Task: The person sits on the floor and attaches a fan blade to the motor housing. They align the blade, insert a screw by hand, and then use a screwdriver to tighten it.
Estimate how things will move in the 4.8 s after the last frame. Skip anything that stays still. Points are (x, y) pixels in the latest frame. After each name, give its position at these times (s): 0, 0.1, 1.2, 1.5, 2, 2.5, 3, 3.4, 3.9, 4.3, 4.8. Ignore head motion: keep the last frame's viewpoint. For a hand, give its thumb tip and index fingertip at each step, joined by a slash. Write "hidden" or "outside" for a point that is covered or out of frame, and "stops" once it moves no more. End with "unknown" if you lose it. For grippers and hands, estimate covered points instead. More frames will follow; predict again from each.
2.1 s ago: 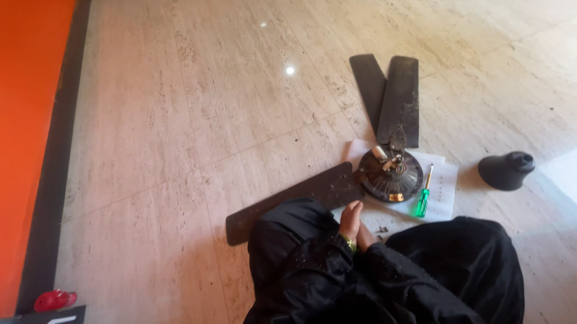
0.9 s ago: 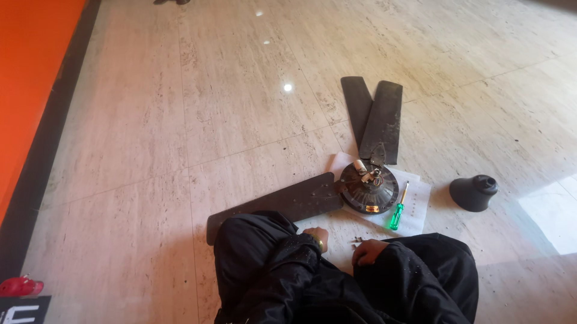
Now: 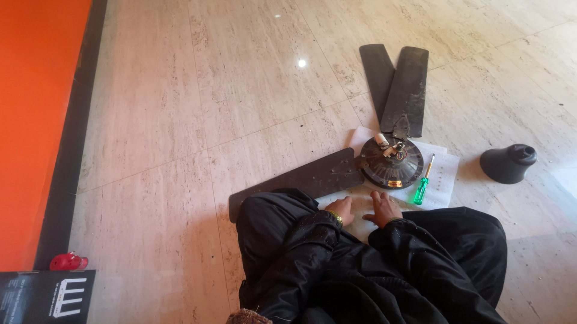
small metal screw: hidden hidden hidden (366, 193) (360, 192) (361, 167) (360, 164) (359, 164) (356, 167) (355, 170) (355, 165)
handful of small screws: hidden hidden (366, 205) (358, 194) (349, 193) (346, 210) (336, 205) hidden hidden hidden hidden
left hand: (351, 215)/(347, 204) (348, 218)/(346, 203) (359, 206)/(361, 204) (362, 194)/(360, 195) (347, 186)/(351, 184) (330, 196)/(343, 198) (324, 196)/(327, 196) (320, 198)/(322, 197) stops
right hand: (366, 217)/(375, 197) (367, 220)/(371, 201) (358, 203)/(362, 200) (368, 188)/(366, 187) (371, 193)/(365, 189) (368, 169)/(363, 164) (364, 166)/(362, 162) (363, 165)/(362, 161) (360, 167)/(358, 164) (357, 168)/(358, 166) (353, 168)/(357, 162)

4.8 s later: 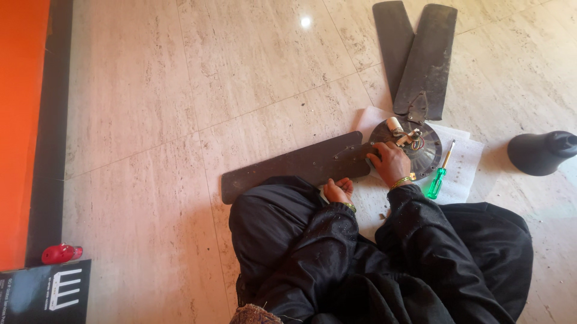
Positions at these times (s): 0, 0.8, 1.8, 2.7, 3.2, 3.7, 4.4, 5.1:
left hand: (328, 179)/(334, 180) (326, 179)/(336, 179) (324, 177)/(339, 177) (322, 179)/(335, 179) (324, 178)/(336, 179) (326, 179)/(333, 179) (344, 174)/(353, 178) (346, 173)/(362, 181)

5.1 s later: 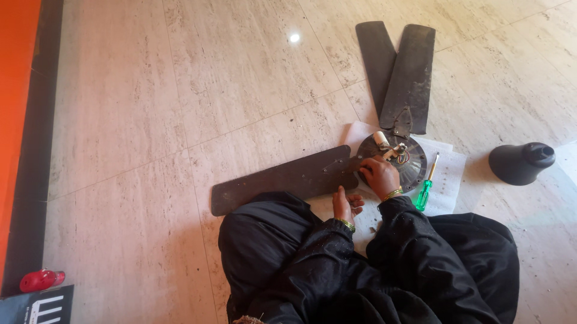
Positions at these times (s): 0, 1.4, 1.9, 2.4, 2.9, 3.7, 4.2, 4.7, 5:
green-handled screwdriver: (426, 186) (426, 186) (426, 186) (426, 186) (426, 186) (438, 189) (461, 183) (409, 158) (385, 164)
left hand: (339, 187)/(355, 195) (345, 187)/(354, 191) (355, 190)/(358, 188) (369, 196)/(368, 193) (383, 231)/(378, 215) (380, 231)/(379, 229) (332, 183)/(341, 179) (338, 181)/(340, 176) (337, 181)/(338, 177)
right hand: (361, 169)/(363, 165) (358, 166)/(365, 167) (369, 182)/(372, 172) (411, 215)/(417, 210) (408, 220)/(415, 216) (423, 205)/(439, 194) (462, 182)/(469, 181) (413, 154)/(425, 144) (392, 164)/(403, 154)

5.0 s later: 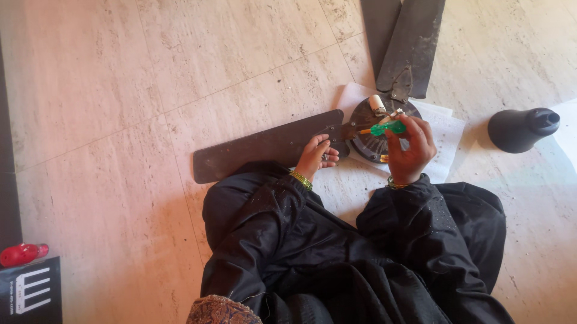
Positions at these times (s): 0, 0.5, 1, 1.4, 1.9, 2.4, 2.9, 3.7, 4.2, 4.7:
green-handled screwdriver: (379, 130) (373, 134) (373, 136) (373, 136) (370, 134) (362, 118) (371, 114) (363, 122) (366, 120) (361, 122)
right hand: (387, 127)/(401, 115) (382, 135)/(389, 120) (383, 137)/(389, 122) (384, 137)/(390, 122) (378, 136)/(382, 120) (359, 118)/(363, 103) (362, 116)/(368, 105) (354, 126)/(362, 115) (361, 130)/(362, 115) (353, 127)/(366, 118)

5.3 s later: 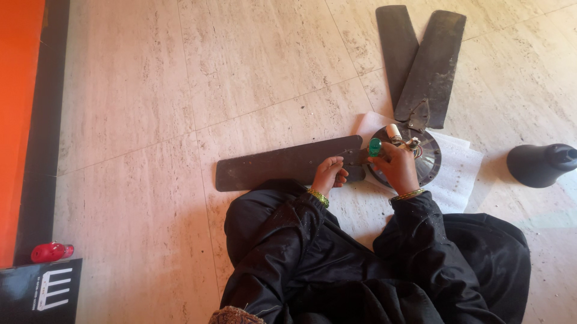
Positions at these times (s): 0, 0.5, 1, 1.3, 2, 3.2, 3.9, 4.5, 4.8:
green-handled screwdriver: (374, 148) (384, 146) (385, 147) (382, 148) (378, 148) (381, 146) (388, 147) (379, 152) (381, 153)
right hand: (372, 158)/(374, 151) (371, 150)/(388, 149) (370, 150)/(386, 141) (375, 156)/(374, 144) (366, 155)/(384, 152) (372, 153)/(382, 149) (396, 148)/(401, 122) (377, 151)/(386, 138) (378, 152)/(392, 144)

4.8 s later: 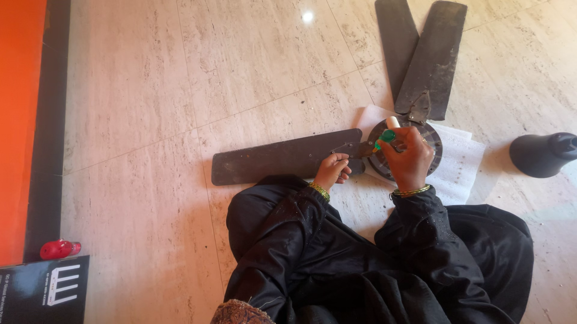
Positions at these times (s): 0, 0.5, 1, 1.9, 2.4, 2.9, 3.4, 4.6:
right hand: (379, 140)/(394, 132) (392, 138)/(397, 118) (385, 140)/(401, 132) (379, 146)/(394, 141) (384, 145)/(381, 129) (379, 138)/(394, 131) (381, 143)/(384, 127) (372, 151)/(376, 139)

